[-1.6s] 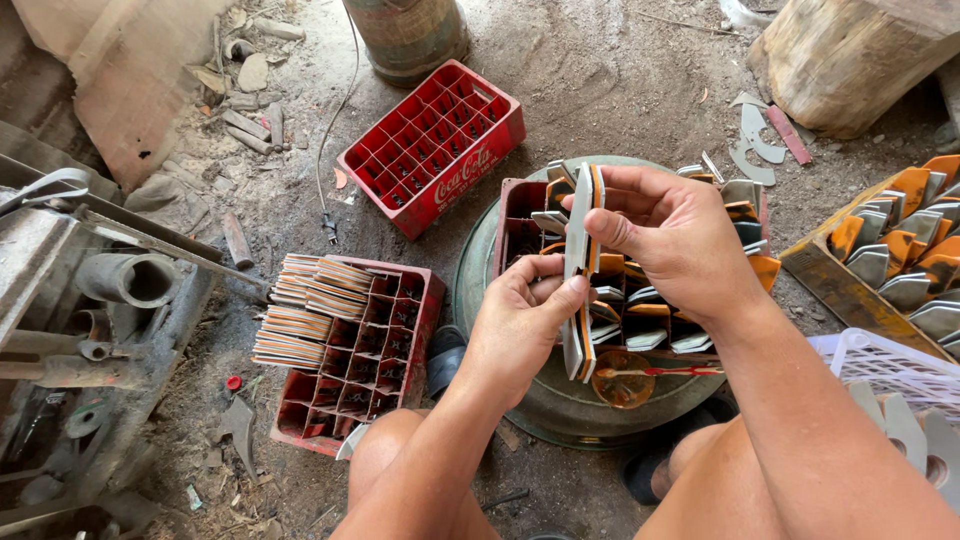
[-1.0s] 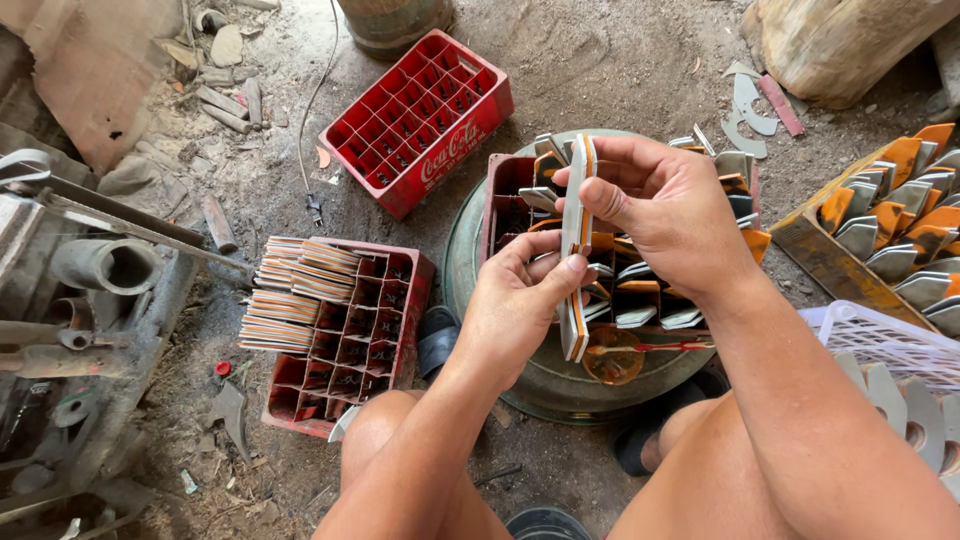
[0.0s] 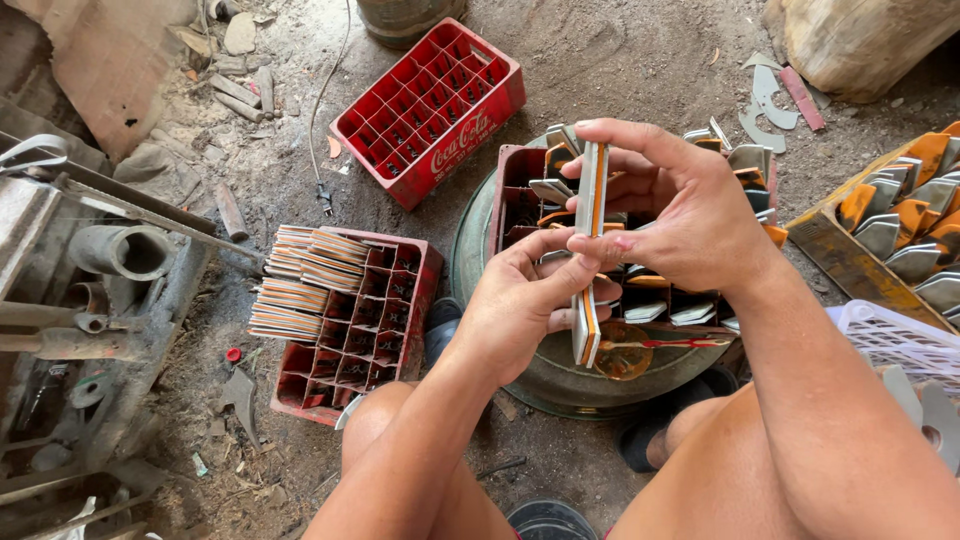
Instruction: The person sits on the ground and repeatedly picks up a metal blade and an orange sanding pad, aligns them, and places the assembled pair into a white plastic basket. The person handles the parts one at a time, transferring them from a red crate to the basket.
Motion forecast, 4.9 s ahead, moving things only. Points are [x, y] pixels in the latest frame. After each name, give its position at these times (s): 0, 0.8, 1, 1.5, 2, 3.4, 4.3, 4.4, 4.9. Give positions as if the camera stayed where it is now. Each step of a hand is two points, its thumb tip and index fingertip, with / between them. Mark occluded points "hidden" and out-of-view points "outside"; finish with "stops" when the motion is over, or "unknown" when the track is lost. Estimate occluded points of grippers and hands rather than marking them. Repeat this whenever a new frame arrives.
gray and orange layered blade stack: [588, 252] [586, 244] [584, 243] [574, 247] [581, 249] [587, 286] [641, 285] [629, 291] [854, 238]
left hand: [588, 259]/[591, 238] [588, 265]/[585, 240] [587, 264]/[582, 239] [582, 264]/[583, 239] [555, 233]/[586, 287] [574, 265]/[598, 329] [604, 267]/[615, 345] [592, 264]/[608, 333] [667, 286]/[669, 297]
right hand: [581, 250]/[578, 127] [599, 184]/[575, 145] [594, 184]/[572, 147] [580, 188]/[559, 162] [611, 157]/[588, 162] [579, 114]/[578, 213] [740, 102]/[669, 218] [725, 106]/[651, 204] [870, 310]/[916, 258]

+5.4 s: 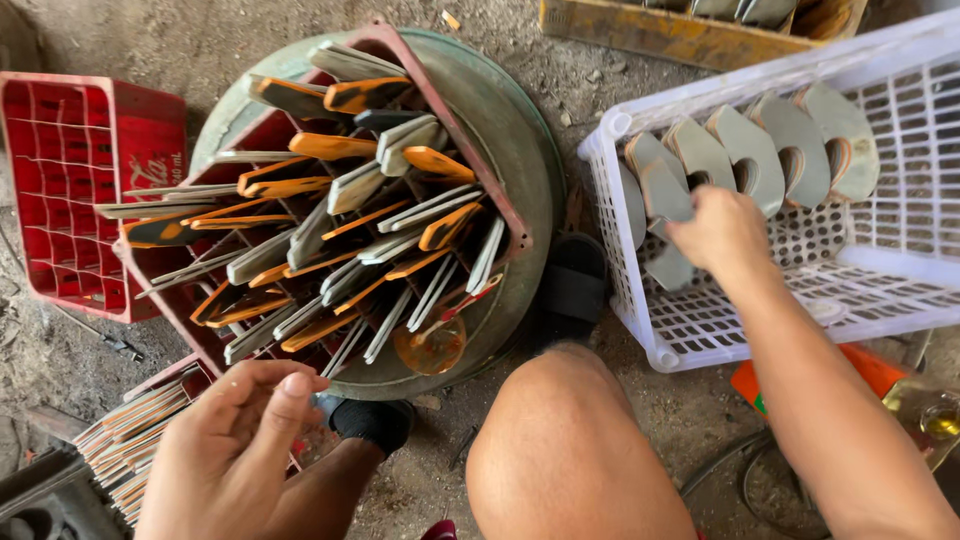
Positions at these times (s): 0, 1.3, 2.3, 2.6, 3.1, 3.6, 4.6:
gray and orange layered blade stack: [662, 202] [666, 168] [691, 148] [692, 144] [690, 134] [687, 164] hidden
left hand: [301, 379]/[310, 379] [304, 367]/[299, 367] [284, 402]/[278, 398] [282, 416]/[270, 412] [284, 418]/[273, 408] [259, 420]/[240, 416] [242, 416]/[244, 400]
right hand: [671, 229]/[697, 206] [627, 207]/[650, 184] [639, 183]/[665, 173] [655, 189]/[661, 162] [659, 181]/[664, 153] [669, 146]/[702, 130] [335, 343]/[327, 323]

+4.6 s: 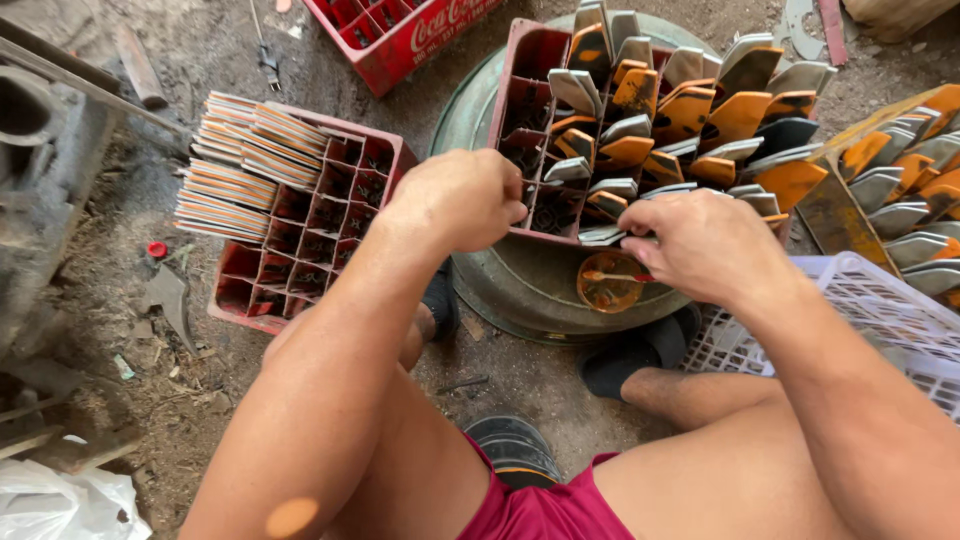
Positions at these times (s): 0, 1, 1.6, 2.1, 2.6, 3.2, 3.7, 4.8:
orange pad and gray blade stack: hidden hidden [607, 203] [637, 221] [666, 181] [672, 181] [667, 192] [662, 197]
left hand: [515, 219]/[512, 210] [521, 226]/[504, 218] [524, 228]/[506, 220] [578, 198]/[572, 202] [655, 198]/[619, 192] [633, 195]/[627, 175] [651, 216]/[638, 189] [657, 226]/[640, 198]
right hand: [627, 244]/[626, 225] [611, 242]/[596, 226] [612, 240]/[618, 231] [711, 177]/[689, 181] [747, 120]/[709, 72] [743, 134]/[706, 71] [709, 151]/[683, 86] [692, 147]/[669, 93]

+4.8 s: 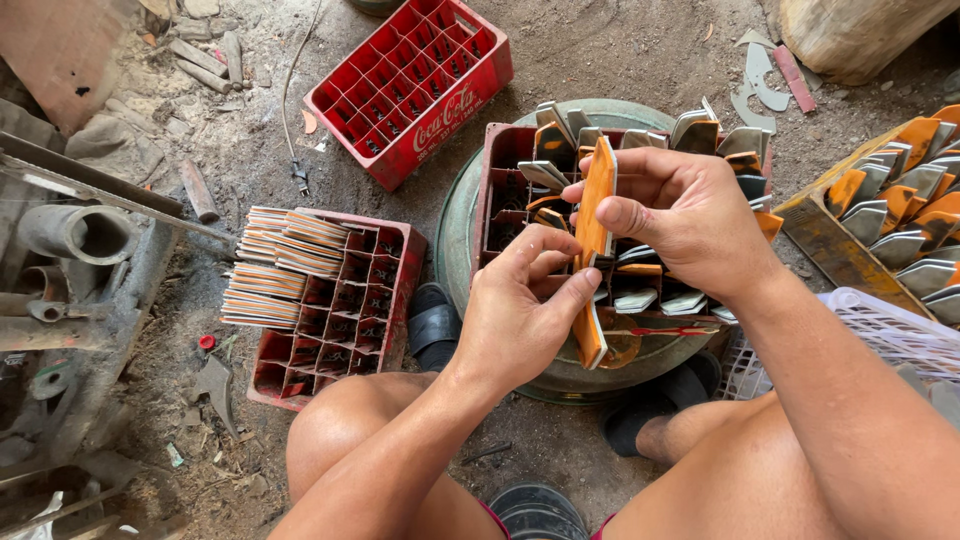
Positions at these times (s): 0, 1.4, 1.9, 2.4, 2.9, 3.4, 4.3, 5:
orange pad and gray blade stack: [594, 251] [608, 255] [611, 259] [607, 259] [625, 259] [632, 286] [642, 282] [695, 182]
left hand: [594, 275]/[578, 253] [608, 281]/[614, 269] [615, 280]/[616, 267] [615, 282]/[621, 272] [576, 242]/[621, 282] [614, 263]/[625, 322] [610, 268]/[626, 317] [551, 327]/[540, 287]
right hand: [604, 210]/[587, 168] [635, 183]/[600, 157] [637, 188]/[605, 165] [620, 195]/[598, 169] [654, 186]/[628, 161] [728, 102]/[654, 200] [834, 83]/[706, 187] [707, 133]/[693, 118]

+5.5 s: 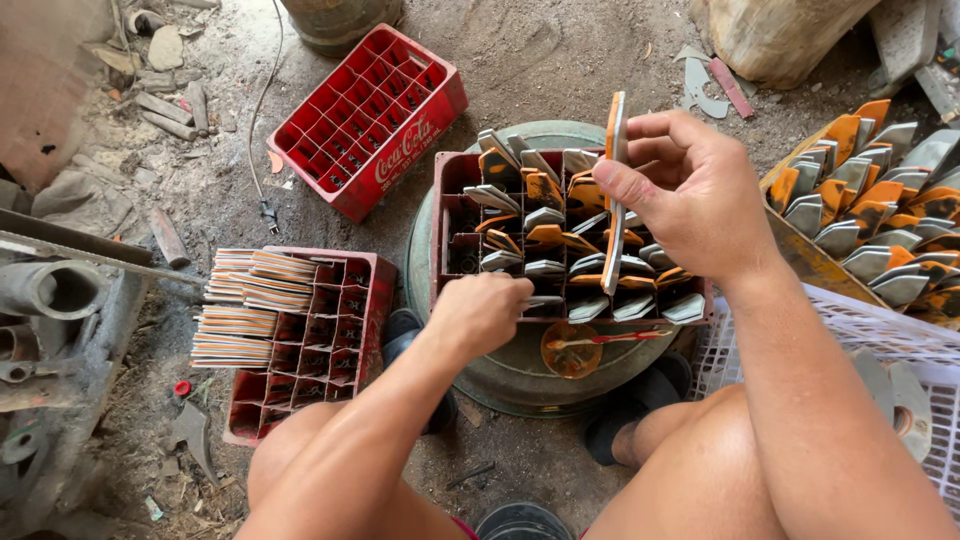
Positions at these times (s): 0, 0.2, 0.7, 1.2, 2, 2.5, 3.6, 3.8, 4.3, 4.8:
orange pad and gray blade stack: [615, 195] [613, 192] [563, 260] [571, 238] [559, 248] [557, 253] [571, 229] [565, 237] [579, 254] [553, 251]
gray notched blade plate: [540, 301] [526, 260] [499, 293] [525, 248] [541, 250] [543, 254] [558, 230] [552, 238] [569, 254] [543, 252]
left hand: [520, 304]/[516, 303] [499, 269]/[497, 270] [493, 225]/[494, 233] [539, 252]/[513, 186] [550, 254]/[530, 197] [557, 258]/[534, 197] [562, 265]/[562, 237] [556, 267]/[561, 245] [568, 279]/[577, 265] [556, 269]/[562, 250]
right hand: [601, 174]/[614, 139] [597, 179]/[610, 140] [563, 211]/[532, 198] [586, 189]/[558, 174] [558, 203]/[540, 185] [555, 209]/[537, 188] [567, 178]/[555, 150] [561, 254]/[570, 100] [560, 253]/[559, 147] [534, 259]/[533, 133]

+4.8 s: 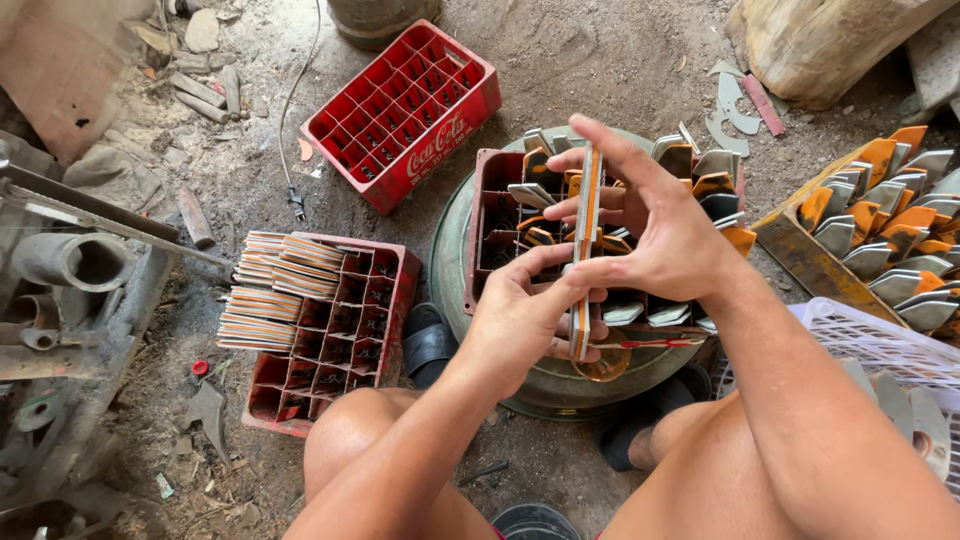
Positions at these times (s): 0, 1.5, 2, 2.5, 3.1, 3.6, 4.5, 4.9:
orange pad and gray blade stack: [586, 252] [626, 264] [625, 276] [626, 298] [625, 256] [622, 248] [647, 244] [918, 322]
gray notched blade plate: [579, 252] [616, 261] [617, 276] [620, 297] [616, 254] [613, 247] [638, 243] [907, 322]
left hand: [587, 271]/[591, 253] [583, 251]/[614, 311] [606, 271]/[614, 315] [601, 282]/[621, 342] [602, 253]/[614, 301] [594, 239]/[600, 303] [626, 261]/[654, 316] [576, 354]/[561, 348]
right hand: [572, 258]/[579, 131] [703, 98]/[644, 205] [718, 118]/[638, 209] [613, 122]/[640, 218] [730, 69]/[642, 168] [731, 116]/[642, 155] [657, 264]/[672, 237] [918, 340]/[952, 308]

